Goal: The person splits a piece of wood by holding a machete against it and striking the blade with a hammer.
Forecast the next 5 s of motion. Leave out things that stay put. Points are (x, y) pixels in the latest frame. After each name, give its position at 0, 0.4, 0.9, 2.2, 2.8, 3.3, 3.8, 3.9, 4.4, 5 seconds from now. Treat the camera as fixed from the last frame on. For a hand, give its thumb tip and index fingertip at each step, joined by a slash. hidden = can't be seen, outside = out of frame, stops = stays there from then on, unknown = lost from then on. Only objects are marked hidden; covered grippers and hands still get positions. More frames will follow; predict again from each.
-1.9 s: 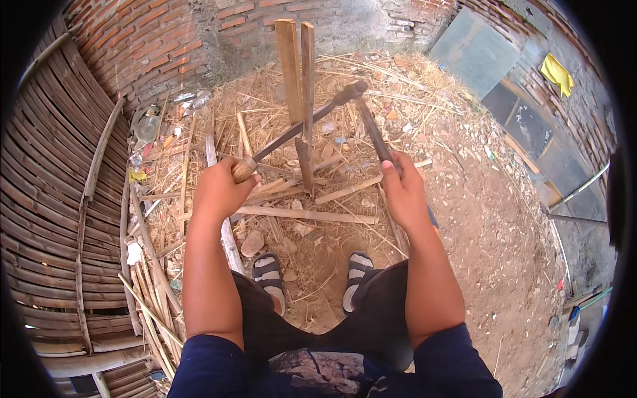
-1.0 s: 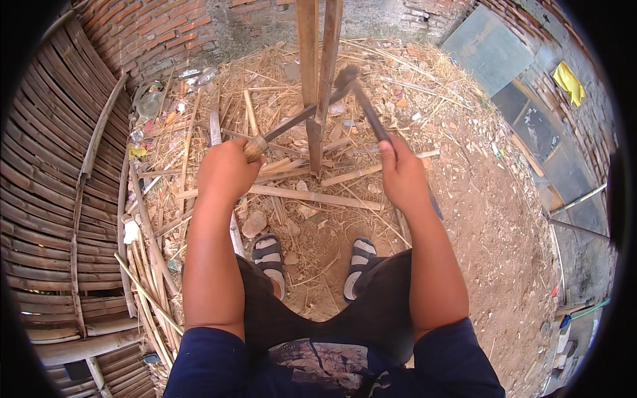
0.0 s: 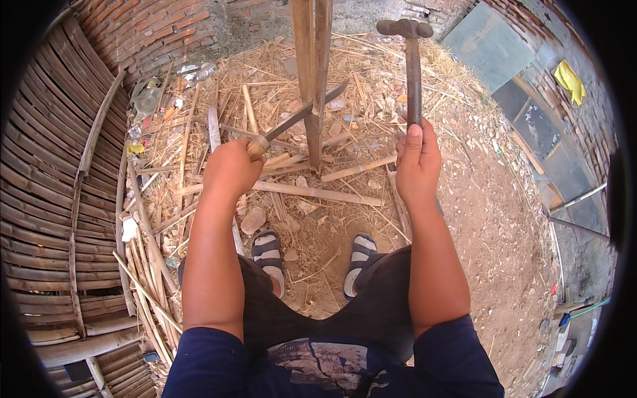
machete with wooden handle: (292, 121) (287, 123) (284, 125) (289, 132) (289, 134) (285, 135) (288, 135) (290, 133) (289, 131) (278, 126)
hammer: (413, 78) (371, 98) (354, 111) (366, 94) (359, 101) (351, 110) (343, 121) (357, 101) (343, 198) (381, 120)
long split bamboo piece: (313, 80) (304, 81) (300, 82) (306, 90) (306, 93) (300, 94) (304, 93) (305, 93) (300, 95) (298, 96)
left hand: (259, 161)/(247, 152) (254, 162)/(243, 154) (255, 162)/(241, 154) (263, 169)/(248, 162) (263, 169)/(251, 162) (261, 170)/(246, 164) (265, 170)/(252, 164) (266, 171)/(255, 165) (267, 168)/(256, 162) (260, 163)/(242, 159)
right hand: (411, 127)/(401, 121) (388, 134)/(386, 132) (370, 139)/(373, 141) (379, 130)/(374, 135) (372, 133)/(370, 137) (365, 137)/(367, 144) (357, 143)/(361, 153) (370, 133)/(369, 143) (352, 192)/(364, 199) (398, 140)/(401, 150)

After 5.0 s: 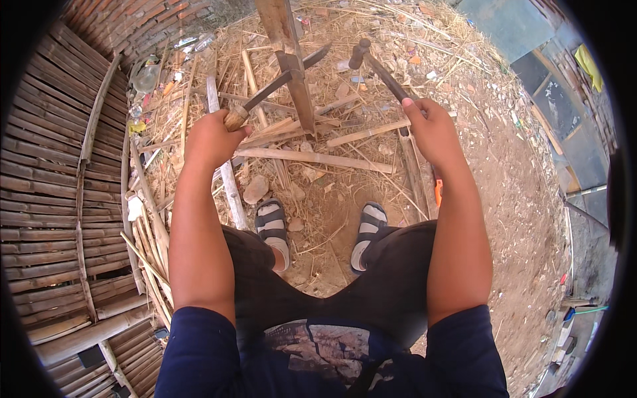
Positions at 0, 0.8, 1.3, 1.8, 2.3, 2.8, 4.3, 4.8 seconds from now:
machete with wooden handle: (269, 90) (277, 93) (280, 93) (280, 94) (280, 92) (282, 93) (282, 99) (284, 98)
hammer: (386, 78) (384, 44) (374, 41) (384, 28) (339, 76) (356, 46) (338, 84) (360, 51)
left hand: (250, 130)/(231, 128) (257, 128)/(238, 127) (260, 127)/(243, 128) (258, 129)/(245, 126) (259, 127)/(245, 126) (260, 130)/(248, 127) (260, 134)/(247, 130) (264, 135)/(250, 133)
right hand: (406, 100)/(411, 113) (388, 87)/(388, 92) (370, 85)/(371, 89) (387, 66)/(381, 79) (351, 104)/(362, 111) (365, 82)/(370, 89) (347, 110)/(355, 120) (362, 86)/(366, 96)

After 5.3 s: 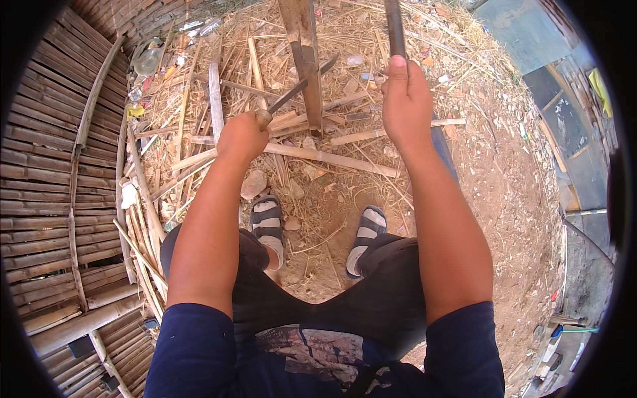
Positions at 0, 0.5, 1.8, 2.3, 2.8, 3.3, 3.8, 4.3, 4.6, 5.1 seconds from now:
machete with wooden handle: (291, 95) (284, 98) (288, 97) (288, 98) (281, 101) (287, 104) (290, 108) (296, 100) (292, 105) (289, 107)
hammer: (395, 28) (353, 169) (342, 87) (352, 82) (378, 60) (338, 85) (340, 95) (345, 89) (353, 54) (347, 129)
long split bamboo piece: (306, 53) (295, 52) (300, 49) (299, 50) (285, 51) (294, 51) (297, 51) (307, 48) (298, 50) (283, 53)
right hand: (395, 58)/(385, 73) (361, 163)/(376, 172) (351, 111)/(360, 120) (362, 107)/(371, 117) (385, 84)/(386, 100) (348, 103)/(359, 114) (347, 115)/(355, 126) (358, 104)/(364, 116) (364, 74)/(367, 91) (358, 132)/(368, 144)

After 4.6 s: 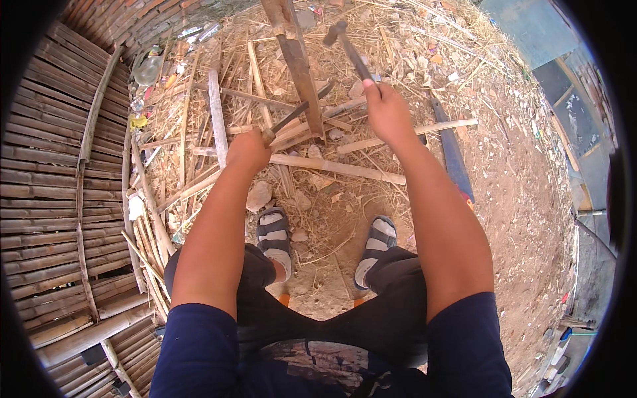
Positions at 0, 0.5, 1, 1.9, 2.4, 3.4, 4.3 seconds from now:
machete with wooden handle: (294, 114) (291, 116) (292, 115) (294, 121) (295, 124) (299, 126) (304, 126)
hammer: (354, 58) (353, 137) (370, 52) (335, 101) (337, 113) (362, 50) (343, 115)
long split bamboo piece: (297, 55) (281, 59) (287, 62) (286, 61) (286, 65) (294, 69) (306, 67)
left hand: (272, 148)/(258, 143) (274, 151)/(258, 148) (275, 151)/(261, 147) (276, 155)/(263, 151) (274, 157)/(264, 153) (280, 160)/(268, 155) (282, 157)/(274, 153)
right hand: (367, 80)/(372, 98) (364, 141)/(376, 152) (366, 83)/(369, 98) (348, 116)/(358, 127) (349, 126)/(358, 135) (365, 74)/(366, 92) (348, 131)/(358, 141)

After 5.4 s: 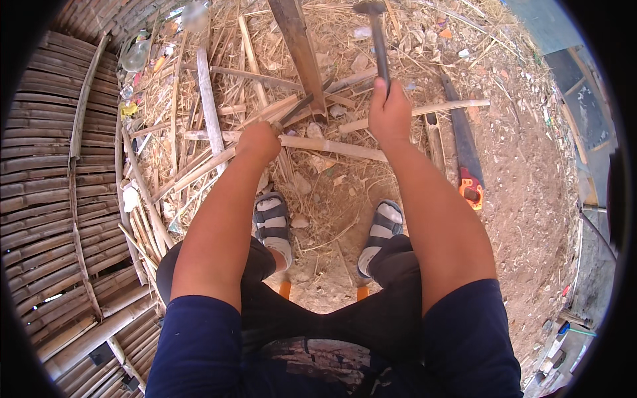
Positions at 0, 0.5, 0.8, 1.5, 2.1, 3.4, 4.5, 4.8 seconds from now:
machete with wooden handle: (300, 106) (298, 107) (299, 108) (302, 112) (302, 112) (376, 115) (374, 121) (376, 124)
hammer: (379, 47) (378, 33) (341, 97) (341, 93) (344, 86) (456, 128) (469, 100) (431, 126)
long split bamboo piece: (301, 47) (293, 48) (292, 47) (305, 48) (296, 50) (361, 55) (369, 58) (374, 58)
left hand: (275, 141)/(266, 136) (278, 143)/(264, 137) (273, 142)/(265, 138) (273, 143)/(270, 139) (272, 143)/(267, 137) (346, 133)/(331, 123) (344, 143)/(333, 135) (344, 145)/(334, 138)
right hand: (373, 81)/(377, 95) (374, 62)/(377, 80) (348, 116)/(358, 125) (352, 110)/(362, 118) (356, 101)/(363, 116) (461, 149)/(458, 156) (457, 131)/(454, 139) (437, 143)/(440, 152)

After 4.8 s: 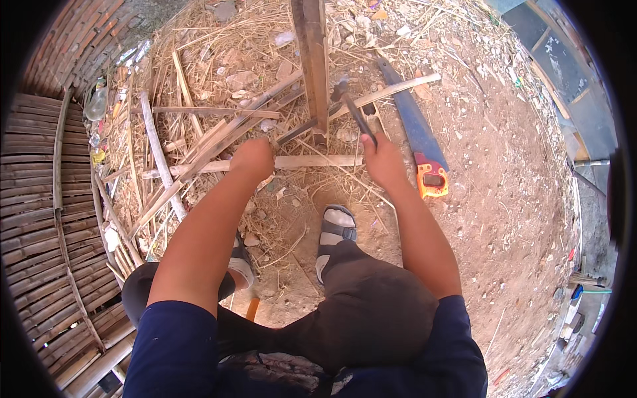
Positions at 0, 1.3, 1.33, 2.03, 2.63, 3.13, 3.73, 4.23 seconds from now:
machete with wooden handle: (302, 128) (304, 141) (306, 138) (321, 111) (178, 163) (135, 205) (102, 250) (159, 232)
hammer: (357, 116) (397, 92) (399, 95) (437, 102) (379, 138) (489, 248) (118, 286) (210, 234)
long split bamboo piece: (314, 58) (320, 63) (325, 62) (379, 95) (224, 93) stops
thin bamboo strip: hidden (185, 191) (189, 198) (162, 213) (136, 228) stops
left hand: (271, 158)/(262, 153) (309, 162)/(283, 168) (315, 157)/(287, 168) (311, 136)/(290, 151) (163, 223)/(159, 232) (149, 275)/(171, 268) (151, 296)/(161, 260) outside
right hand: (366, 134)/(375, 143) (394, 120)/(393, 134) (396, 120)/(395, 134) (423, 108)/(420, 121) (379, 166)/(388, 166) (456, 272)/(457, 277) (165, 338)/(172, 310) (218, 293)/(246, 278)

